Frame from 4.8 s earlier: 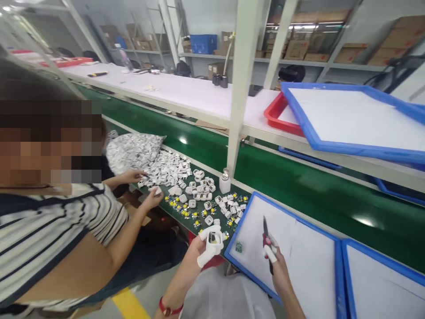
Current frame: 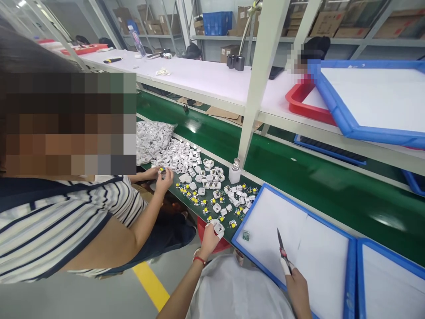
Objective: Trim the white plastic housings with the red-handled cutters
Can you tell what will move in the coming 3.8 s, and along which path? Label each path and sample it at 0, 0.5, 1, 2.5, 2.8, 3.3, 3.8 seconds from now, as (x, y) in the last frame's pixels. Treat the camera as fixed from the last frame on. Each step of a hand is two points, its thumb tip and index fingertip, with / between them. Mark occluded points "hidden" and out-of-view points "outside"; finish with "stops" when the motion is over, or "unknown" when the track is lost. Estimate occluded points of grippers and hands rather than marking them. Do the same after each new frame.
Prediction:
red-handled cutters: (284, 254) (289, 263) hidden (248, 253) (249, 268) (266, 272) hidden
white plastic housing: hidden hidden hidden (215, 236) (215, 251) (174, 261) (201, 255)
left hand: (221, 232)/(219, 224) (211, 215)/(212, 210) unknown

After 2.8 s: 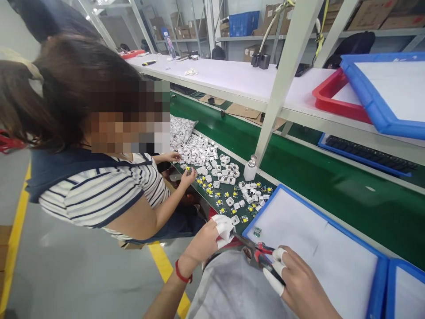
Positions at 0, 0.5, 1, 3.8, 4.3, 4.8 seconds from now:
red-handled cutters: (259, 252) (275, 261) hidden (281, 238) (272, 240) (269, 246)
white plastic housing: (227, 232) (189, 237) (213, 237) hidden hidden hidden
white plastic housing: hidden hidden hidden (223, 208) (234, 218) (236, 221)
left hand: (227, 234)/(232, 232) (196, 240)/(202, 233) (215, 243)/(216, 230) (228, 207)/(224, 204) (237, 221)/(235, 211) (236, 223)/(239, 216)
right hand: (271, 263)/(276, 277) (288, 273)/(289, 288) unknown

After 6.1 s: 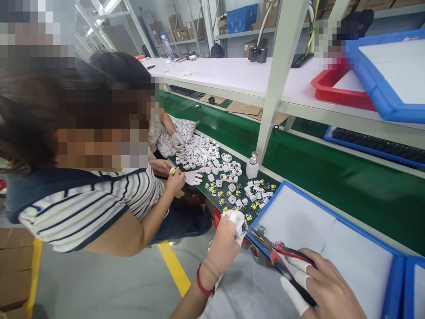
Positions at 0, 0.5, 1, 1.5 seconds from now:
red-handled cutters: (275, 251) (274, 250) (272, 247) (264, 246)
right hand: (307, 283)/(306, 297) (291, 278)/(292, 284) (294, 270)/(298, 285) (295, 275)/(292, 286)

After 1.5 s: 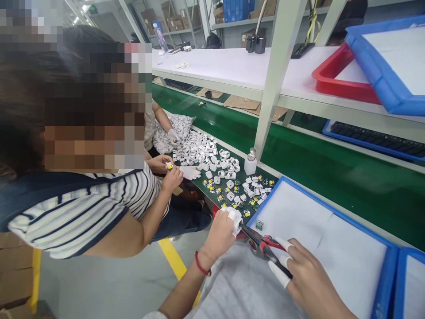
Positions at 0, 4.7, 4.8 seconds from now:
left hand: (230, 223)/(238, 219) (222, 223)/(231, 209) (222, 224)/(234, 210)
right hand: (294, 272)/(290, 283) (279, 274)/(271, 261) (279, 275)/(271, 262)

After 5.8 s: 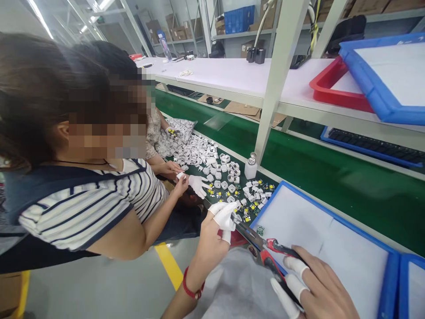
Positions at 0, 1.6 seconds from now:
red-handled cutters: (267, 249) (293, 246)
white plastic housing: (228, 220) (209, 213)
left hand: (223, 220)/(237, 205) (204, 220)/(212, 201)
right hand: (291, 280)/(289, 290) (298, 264)/(296, 265)

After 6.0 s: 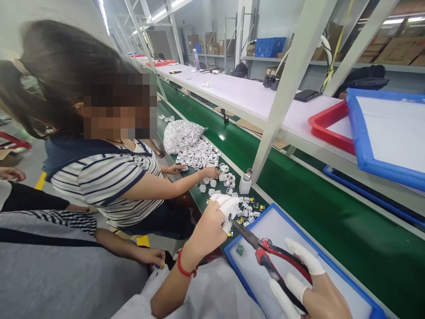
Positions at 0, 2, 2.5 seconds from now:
red-handled cutters: (262, 248) (262, 244) (281, 246)
white plastic housing: (229, 213) (246, 251) (261, 258)
left hand: (221, 214)/(241, 199) (254, 274)/(256, 256) (274, 291)/(275, 258)
right hand: (278, 281)/(282, 276) (253, 259)/(248, 267) (272, 255)/(265, 261)

